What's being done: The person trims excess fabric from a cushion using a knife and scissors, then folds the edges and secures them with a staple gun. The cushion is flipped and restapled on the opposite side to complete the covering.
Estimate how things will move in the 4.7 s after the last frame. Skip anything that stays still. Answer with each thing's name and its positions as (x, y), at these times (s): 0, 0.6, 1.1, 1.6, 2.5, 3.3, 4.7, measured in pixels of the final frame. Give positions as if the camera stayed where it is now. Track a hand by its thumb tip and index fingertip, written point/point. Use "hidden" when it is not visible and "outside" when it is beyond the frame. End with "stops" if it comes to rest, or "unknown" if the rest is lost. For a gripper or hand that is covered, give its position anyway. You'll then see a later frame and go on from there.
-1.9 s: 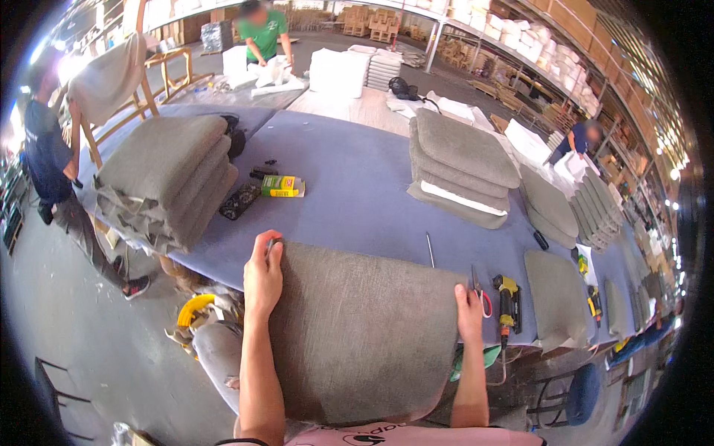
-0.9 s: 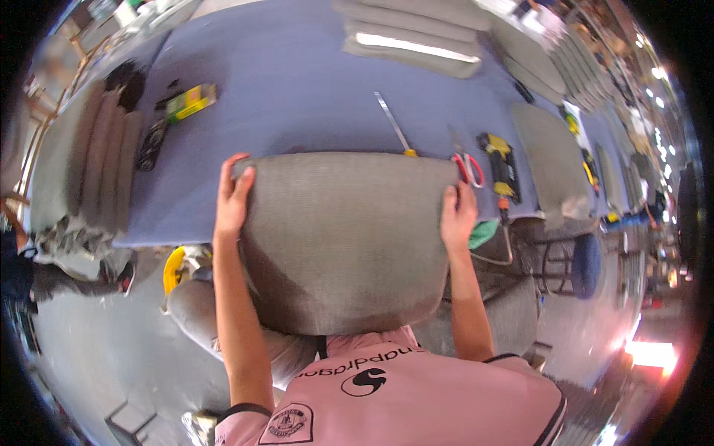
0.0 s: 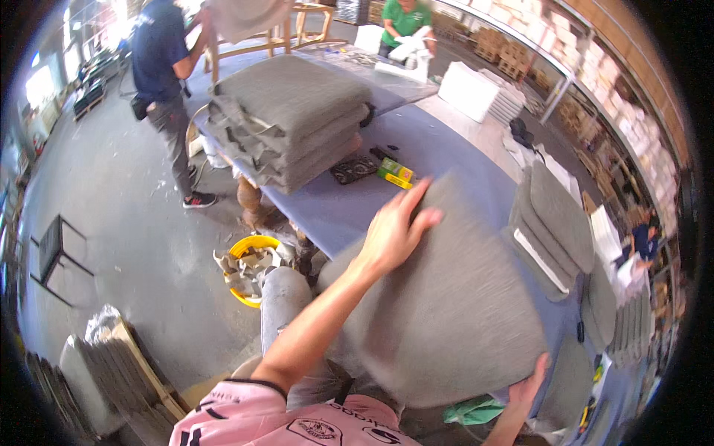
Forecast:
gray fabric seat cushion: (446, 301) (298, 52) (295, 77) stops
gray fabric seat cushion: (560, 214) (560, 214) (560, 214) (565, 216) (593, 218) (412, 226) (413, 287)
long yellow and blue screwdriver: (506, 306) (506, 306) (506, 306) (506, 306) (506, 306) (506, 306) (497, 337)
left hand: (438, 214)/(427, 178) (337, 321)/(336, 303) (331, 322)/(333, 315) (335, 312)/(335, 307) (341, 324)/(351, 306) (350, 266)/(334, 237) (391, 230)/(389, 208)
right hand: (549, 353)/(538, 337) (292, 115)/(307, 63) (455, 287)/(456, 280) (539, 218)/(561, 195) (614, 243)/(648, 226) (488, 247)/(478, 240) (490, 354)/(497, 347)

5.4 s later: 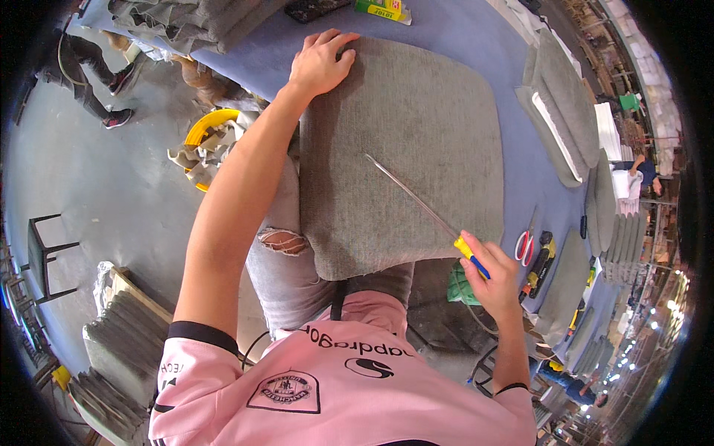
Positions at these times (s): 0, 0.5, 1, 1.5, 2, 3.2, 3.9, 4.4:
gray fabric seat cushion: (402, 156) (403, 155) (403, 160) (403, 157) (410, 162) (413, 158) (419, 163) (423, 165)
long yellow and blue screwdriver: (435, 217) (436, 200) (398, 230) (401, 222) (402, 235) (512, 223) (463, 238) (462, 247)
left hand: (351, 54)/(356, 36) (353, 54)/(358, 36) (363, 57)/(362, 34) (366, 64)/(365, 39) (354, 168)/(406, 114) (391, 190)/(429, 170) (408, 177)/(429, 155) (431, 158)/(432, 144)
right hand: (463, 263)/(465, 233) (480, 244)/(473, 213) (426, 271)/(393, 273) (414, 274)/(416, 276) (416, 257)/(401, 281) (512, 268)/(519, 241) (448, 278)/(447, 276) (449, 258)/(427, 274)

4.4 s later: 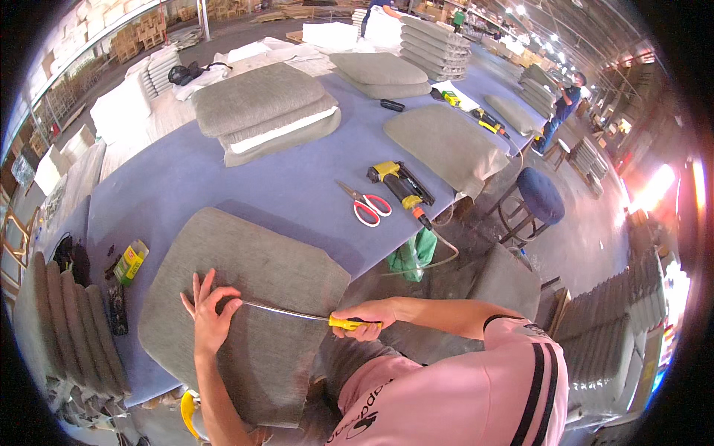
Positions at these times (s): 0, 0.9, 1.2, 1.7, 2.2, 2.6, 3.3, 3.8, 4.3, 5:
gray fabric seat cushion: (245, 310) (237, 317) (237, 317) (231, 315) (249, 304) (237, 312) (238, 311) (237, 311) (240, 311) (235, 306)
long yellow and blue screwdriver: (310, 317) (344, 245) (341, 243) (335, 270) (326, 269) (327, 272) (335, 274) (331, 276) (421, 285) (316, 173)
left hand: (239, 305)/(230, 298) (114, 355)/(114, 351) (150, 413)/(138, 406) (271, 274)/(263, 240) (275, 276)/(272, 255) (269, 275)/(265, 260) (275, 274)/(270, 262) (275, 273)/(267, 256) (278, 275)/(272, 259) (180, 350)/(171, 350)
right hand: (332, 315)/(342, 337) (371, 256)/(359, 239) (373, 248)/(356, 232) (361, 277)/(360, 281) (360, 281)/(362, 272) (360, 283)/(365, 281) (358, 277)/(369, 298) (356, 278)/(363, 301) (436, 279)/(448, 280) (310, 203)/(308, 186)

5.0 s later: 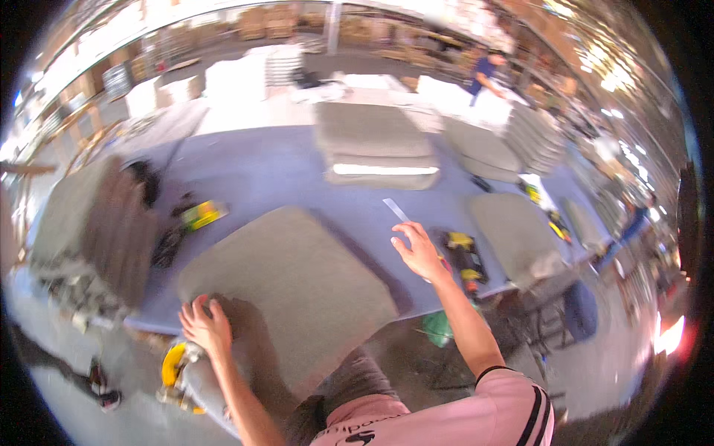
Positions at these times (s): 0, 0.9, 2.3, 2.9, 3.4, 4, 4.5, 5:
gray fabric seat cushion: (284, 295) (334, 259) (301, 287) (304, 290) stops
left hand: (217, 303)/(207, 299) (306, 359)/(259, 335) (279, 355)/(247, 331) (250, 369)/(257, 361) (252, 371)/(260, 365) (259, 384)/(271, 382) (256, 383)/(267, 385) (264, 381)/(273, 380)
right hand: (394, 243)/(398, 229) (367, 177)/(346, 170) (390, 310)/(398, 285) (412, 311)/(403, 315) (415, 316)/(410, 324) (414, 325)/(405, 330) (346, 349)/(344, 344) (335, 352)/(335, 348)

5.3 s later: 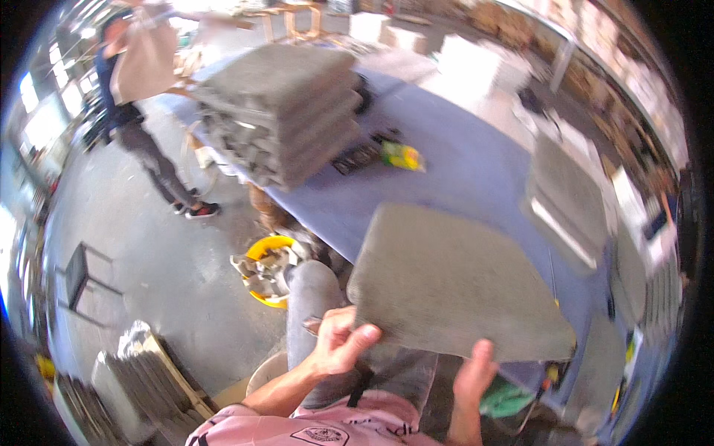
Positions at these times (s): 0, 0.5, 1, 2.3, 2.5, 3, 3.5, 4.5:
gray fabric seat cushion: (452, 284) (432, 183) (416, 175) (415, 183) (424, 184) (409, 182) (411, 191) (397, 180)
yellow and black staple gun: (554, 374) hidden hidden hidden hidden (509, 251) (494, 227) (562, 344)
left hand: (376, 330)/(375, 335) (367, 155)/(362, 185) (449, 105)/(437, 106) (470, 126)/(464, 124) (476, 131)/(469, 128) (449, 152)/(457, 123) (451, 161)/(464, 132) (326, 122)/(312, 95)
right hand: (478, 337)/(483, 325) (486, 144)/(468, 171) (453, 116)/(446, 132) (563, 314)/(576, 311) (576, 310)/(587, 305) (477, 250)/(476, 229) (461, 227)/(462, 212) (546, 335)/(567, 334)

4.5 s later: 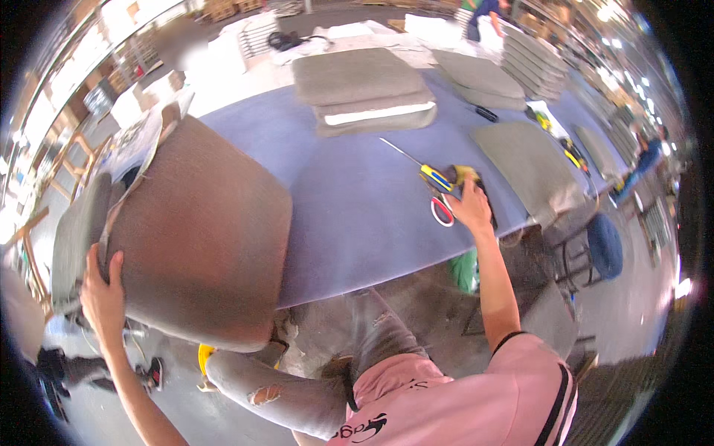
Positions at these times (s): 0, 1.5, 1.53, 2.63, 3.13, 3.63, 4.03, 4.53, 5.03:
gray fabric seat cushion: (195, 234) (332, 229) (332, 232) (333, 233) (331, 233) (330, 231) (329, 237) (330, 239) (331, 244)
red and white scissors: (441, 206) (438, 143) (433, 141) (321, 328) (304, 334) (326, 323) (336, 338) (346, 349) (337, 334)
yellow and black staple gun: (471, 190) hidden hidden (456, 216) stops
left hand: (114, 256)/(94, 245) (304, 288)/(279, 277) (304, 289)/(279, 280) (324, 309)/(329, 319) (325, 311)/(329, 320) (325, 311)/(326, 319) (317, 318)/(302, 317) (320, 321)/(305, 321) (312, 320)/(310, 318)
right hand: (449, 196)/(468, 177) (443, 151)/(438, 148) (440, 151)/(436, 150) (373, 318)/(384, 294) (357, 321)/(370, 292) (371, 305)/(378, 289) (374, 336)/(391, 329) (358, 351)/(377, 361) (364, 338)/(383, 320)

